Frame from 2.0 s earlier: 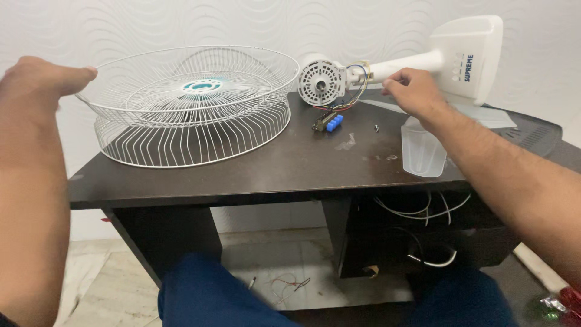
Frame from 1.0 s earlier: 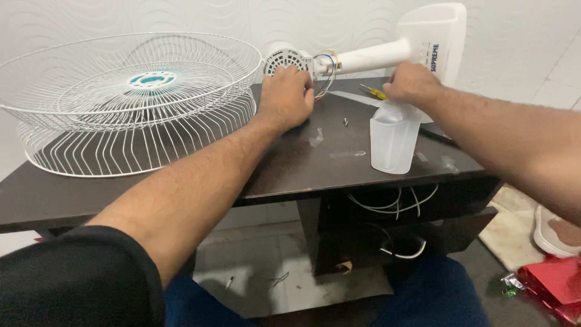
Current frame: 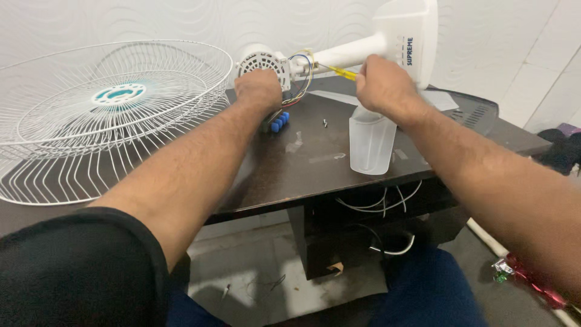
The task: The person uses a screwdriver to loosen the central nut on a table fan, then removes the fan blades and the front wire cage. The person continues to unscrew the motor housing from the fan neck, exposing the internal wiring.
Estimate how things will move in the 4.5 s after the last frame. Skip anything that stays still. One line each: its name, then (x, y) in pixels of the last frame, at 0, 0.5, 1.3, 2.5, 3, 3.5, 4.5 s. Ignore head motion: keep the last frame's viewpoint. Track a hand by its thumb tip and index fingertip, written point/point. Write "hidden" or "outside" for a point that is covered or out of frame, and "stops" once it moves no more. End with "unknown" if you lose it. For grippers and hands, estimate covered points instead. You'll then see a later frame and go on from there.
yellow screwdriver: (345, 74) (350, 84) (364, 61) hidden hidden (277, 10) (195, 60)
translucent plastic fan blades: (370, 114) (370, 114) (368, 108) hidden (134, 98) (74, 120) (74, 120)
black vented base plate: (465, 113) (465, 113) (465, 113) (465, 113) (465, 113) (465, 113) (426, 133)
left hand: (273, 94)/(268, 85) (281, 102)/(276, 96) (309, 107)/(296, 93) (254, 3)/outside (115, 98)/(102, 80) outside/(247, 19) (200, 51)/(201, 75)
right hand: (360, 78)/(367, 76) (363, 90)/(369, 90) (379, 75)/(379, 75) unknown

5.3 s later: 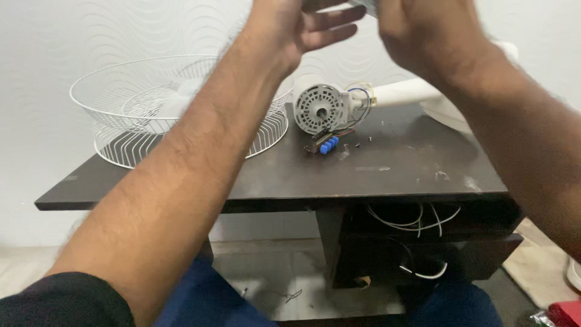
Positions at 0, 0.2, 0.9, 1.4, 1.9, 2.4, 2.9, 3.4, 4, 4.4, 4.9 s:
yellow screwdriver: hidden hidden (138, 45) (207, 13) (332, 48) (394, 80) (420, 89) (379, 83) (394, 89) (404, 103) (377, 123)
black vented base plate: (366, 6) (254, 8) (205, 83) (220, 91) stops
white table fan body: (401, 92) (401, 92) (401, 92) (401, 92) (401, 92) (401, 92) (392, 90) (408, 84) (415, 85) (423, 94) (410, 109)
round white perforated motor cover: (320, 110) (320, 110) (320, 110) (320, 110) (320, 110) (320, 110) (320, 110) (329, 98) (336, 102) (343, 111) (337, 116)
right hand: outside/(375, 6) (280, 26)/(287, 22) (357, 35)/(357, 25) (361, 52)/(361, 42) (360, 80)/(362, 35) (379, 73)/(381, 75) (405, 80)/(409, 79) (369, 80)/(371, 75) (383, 81)/(383, 75) (384, 90)/(380, 92) (360, 111)/(368, 110)

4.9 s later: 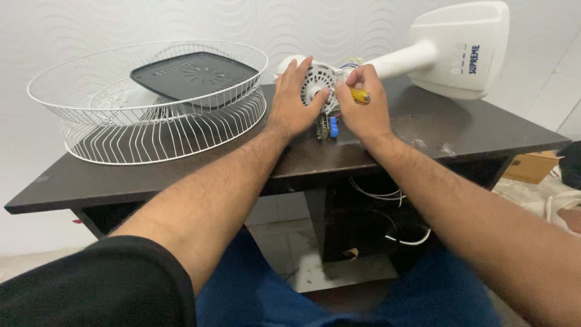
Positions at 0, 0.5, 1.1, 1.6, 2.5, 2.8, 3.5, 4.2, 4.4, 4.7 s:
yellow screwdriver: (358, 94) (349, 91) (352, 91) (350, 90) (342, 87) (329, 85) (330, 83) (332, 81) stops
right hand: (340, 83)/(348, 81) (336, 86)/(337, 82) (341, 83)/(340, 81) (343, 83)/(343, 81) (338, 92)/(350, 93) (333, 83)/(341, 103) (332, 85)/(345, 103) (328, 90)/(350, 89) (327, 81)/(350, 87) (333, 85)/(347, 88)

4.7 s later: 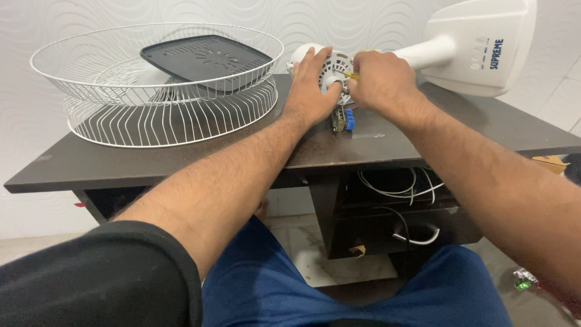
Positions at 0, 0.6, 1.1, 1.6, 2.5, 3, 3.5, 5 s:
yellow screwdriver: (353, 76) (355, 78) (358, 75) (360, 76) (368, 70) (357, 77) (365, 87) hidden
round white perforated motor cover: (335, 74) (336, 75) (336, 75) (342, 85) (335, 86) (332, 85) (343, 84) (336, 79)
left hand: (338, 85)/(330, 47) (337, 87)/(330, 47) (338, 87)/(329, 49) (332, 82)/(341, 68) (342, 52)/(335, 47) (297, 104)/(298, 101) (339, 67)/(337, 30) (328, 72)/(332, 47)
right hand: (351, 78)/(365, 82) (352, 78)/(368, 80) (347, 81)/(362, 83) (361, 82)/(355, 96) (369, 73)/(364, 86) (363, 82)/(361, 88) (369, 88)/(371, 92) (355, 82)/(371, 100)

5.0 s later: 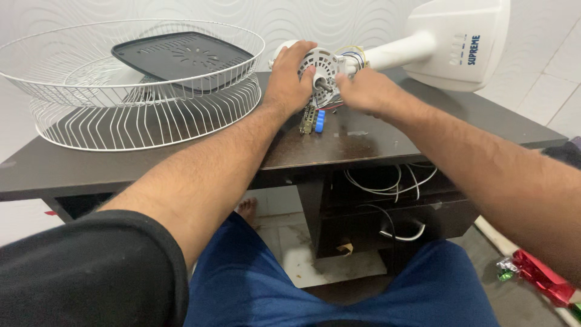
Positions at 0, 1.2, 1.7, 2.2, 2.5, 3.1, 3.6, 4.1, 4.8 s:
yellow screwdriver: hidden hidden (339, 85) (344, 90) (347, 93) (352, 99) (358, 100) (353, 81) (345, 90)
right hand: (338, 80)/(354, 97) (339, 84)/(360, 92) (338, 79)/(356, 90) (338, 82)/(356, 88) (335, 83)/(348, 96) (337, 83)/(336, 99) (333, 79)/(330, 95) (358, 82)/(346, 93) (350, 92)/(348, 101)

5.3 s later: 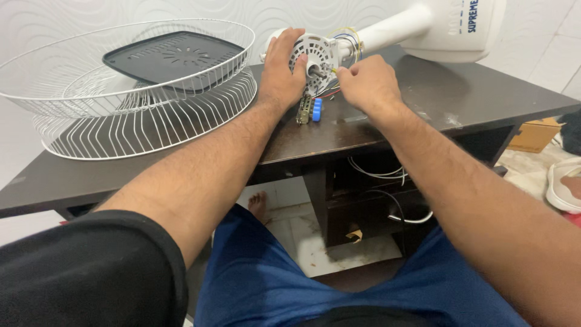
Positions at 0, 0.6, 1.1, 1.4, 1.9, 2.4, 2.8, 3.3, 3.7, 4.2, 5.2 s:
yellow screwdriver: (335, 70) (335, 69) (335, 71) (336, 72) (337, 73) (344, 73) (328, 60) (327, 60) (325, 58) hidden hidden
right hand: (343, 73)/(346, 93) (336, 62)/(355, 74) (336, 62)/(354, 68) (332, 69)/(353, 76) (329, 75)/(350, 79) (331, 80)/(347, 79) (322, 69)/(331, 55) stops

